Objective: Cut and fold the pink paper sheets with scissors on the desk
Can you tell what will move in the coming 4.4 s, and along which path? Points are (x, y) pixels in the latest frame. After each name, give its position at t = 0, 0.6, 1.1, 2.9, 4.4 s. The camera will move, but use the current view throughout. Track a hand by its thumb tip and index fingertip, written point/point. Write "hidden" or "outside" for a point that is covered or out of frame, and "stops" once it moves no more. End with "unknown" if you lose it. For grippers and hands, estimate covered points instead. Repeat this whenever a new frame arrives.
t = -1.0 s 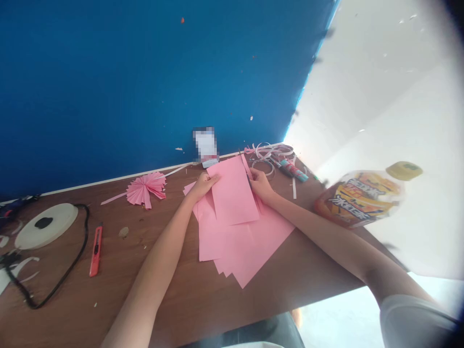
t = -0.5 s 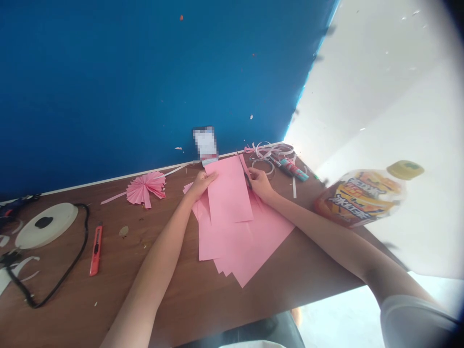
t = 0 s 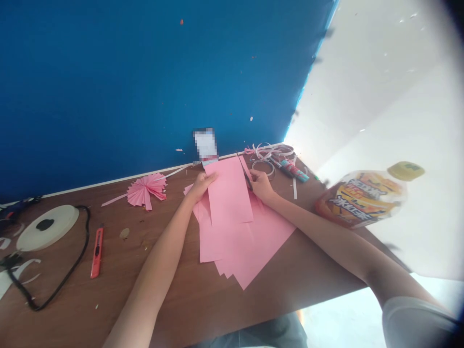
small pink paper sheet: (229, 191) (180, 153) hidden (177, 187) (177, 187)
narrow pink paper strip: (245, 166) (246, 167) (246, 167) (213, 158) hidden
left hand: (218, 175)/(221, 174) (162, 165)/(172, 157) unknown
right hand: (243, 180)/(241, 178) (243, 177)/(242, 176) (242, 178)/(242, 177) (243, 177)/(247, 166) (245, 175)/(239, 170)

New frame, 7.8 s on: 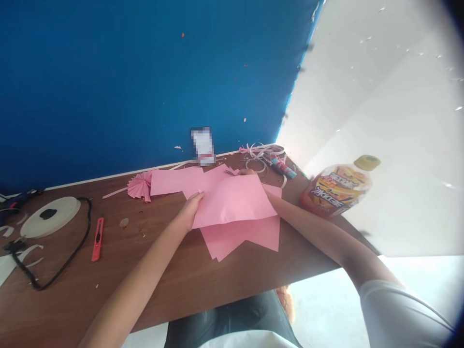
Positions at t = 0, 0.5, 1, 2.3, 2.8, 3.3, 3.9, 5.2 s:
pink paper sheet: (233, 200) (241, 203) (249, 203) (235, 203) (222, 213) (220, 210) (226, 200) (229, 204)
narrow pink paper strip: hidden (232, 173) hidden (239, 162) hidden hidden hidden hidden
left hand: (207, 192)/(207, 195) (209, 192)/(204, 197) (217, 187)/(212, 192) (207, 190)/(199, 193) (205, 189)/(199, 193) (197, 185)/(192, 188) (202, 185)/(196, 188) (225, 181)/(223, 186)
right hand: (237, 180)/(242, 181) (237, 174)/(244, 178) (236, 173)/(239, 175) (239, 163)/(240, 167) (241, 174)/(240, 178) (243, 173)/(241, 175) (250, 170)/(246, 170) (238, 176)/(232, 179)

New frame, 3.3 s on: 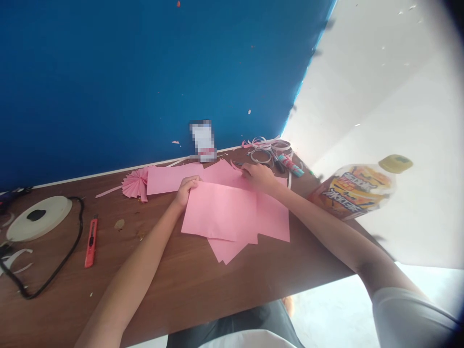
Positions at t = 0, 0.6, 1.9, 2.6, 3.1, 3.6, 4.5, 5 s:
pink paper sheet: (221, 212) (228, 201) (231, 206) (233, 208) stops
left hand: (197, 185)/(191, 189) (202, 185)/(195, 188) (227, 181)/(225, 185) (223, 181)/(222, 185) (215, 189)/(217, 189) (217, 187)/(219, 186) (213, 189)/(215, 188) (211, 189)/(214, 189)
right hand: (246, 172)/(243, 174) (253, 168)/(249, 167) (242, 176)/(234, 178) (240, 176)/(243, 182) (253, 179)/(249, 181) (259, 179)/(253, 180) (262, 183)/(257, 183) (265, 181)/(258, 179)

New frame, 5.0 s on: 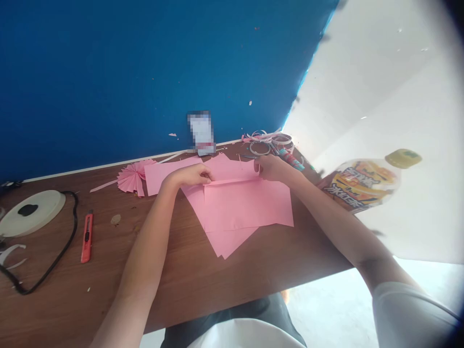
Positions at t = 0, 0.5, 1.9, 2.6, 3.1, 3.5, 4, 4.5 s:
left hand: (210, 183)/(213, 183) (210, 183)/(213, 183) (211, 184)/(213, 183) (210, 181)/(210, 180) (208, 183)/(208, 181) (206, 185)/(205, 184) (204, 185)/(201, 180) (203, 184)/(199, 179)

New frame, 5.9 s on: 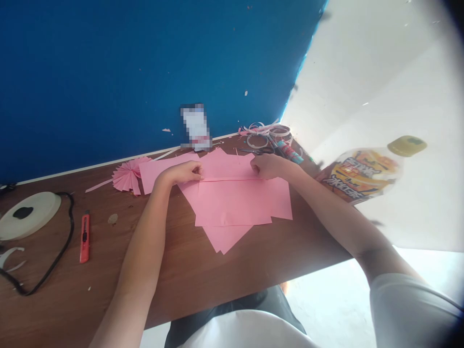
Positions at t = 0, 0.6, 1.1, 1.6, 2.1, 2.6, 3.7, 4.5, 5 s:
left hand: (203, 180)/(199, 176) (202, 179)/(198, 176) (203, 179)/(199, 176) (203, 180)/(200, 177) (204, 180)/(203, 177) (202, 179)/(201, 178) (229, 179)/(220, 175) (211, 179)/(208, 175) (215, 183)/(211, 176)
right hand: (264, 178)/(258, 175) (266, 177)/(258, 176) (267, 176)/(258, 175) (266, 176)/(257, 175) (272, 177)/(264, 176) (270, 177)/(264, 176) (270, 177)/(261, 176) (241, 180)/(251, 174) (244, 179)/(252, 174)

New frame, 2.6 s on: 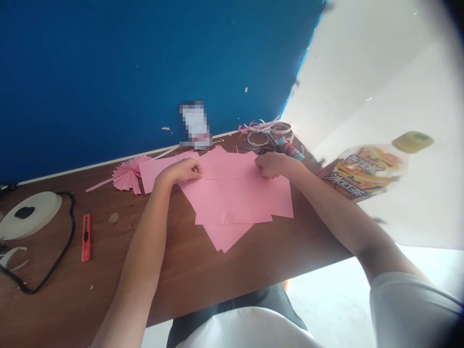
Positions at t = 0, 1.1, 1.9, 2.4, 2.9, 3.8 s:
left hand: (202, 178)/(201, 176) (229, 177)/(220, 173) (212, 177)/(208, 173) (215, 181)/(211, 174) (216, 177)/(211, 179) (220, 183)/(215, 183)
right hand: (271, 175)/(265, 174) (272, 174)/(262, 174) (241, 178)/(251, 172) (244, 177)/(253, 172) (240, 174)/(246, 172) (241, 179)/(245, 179)

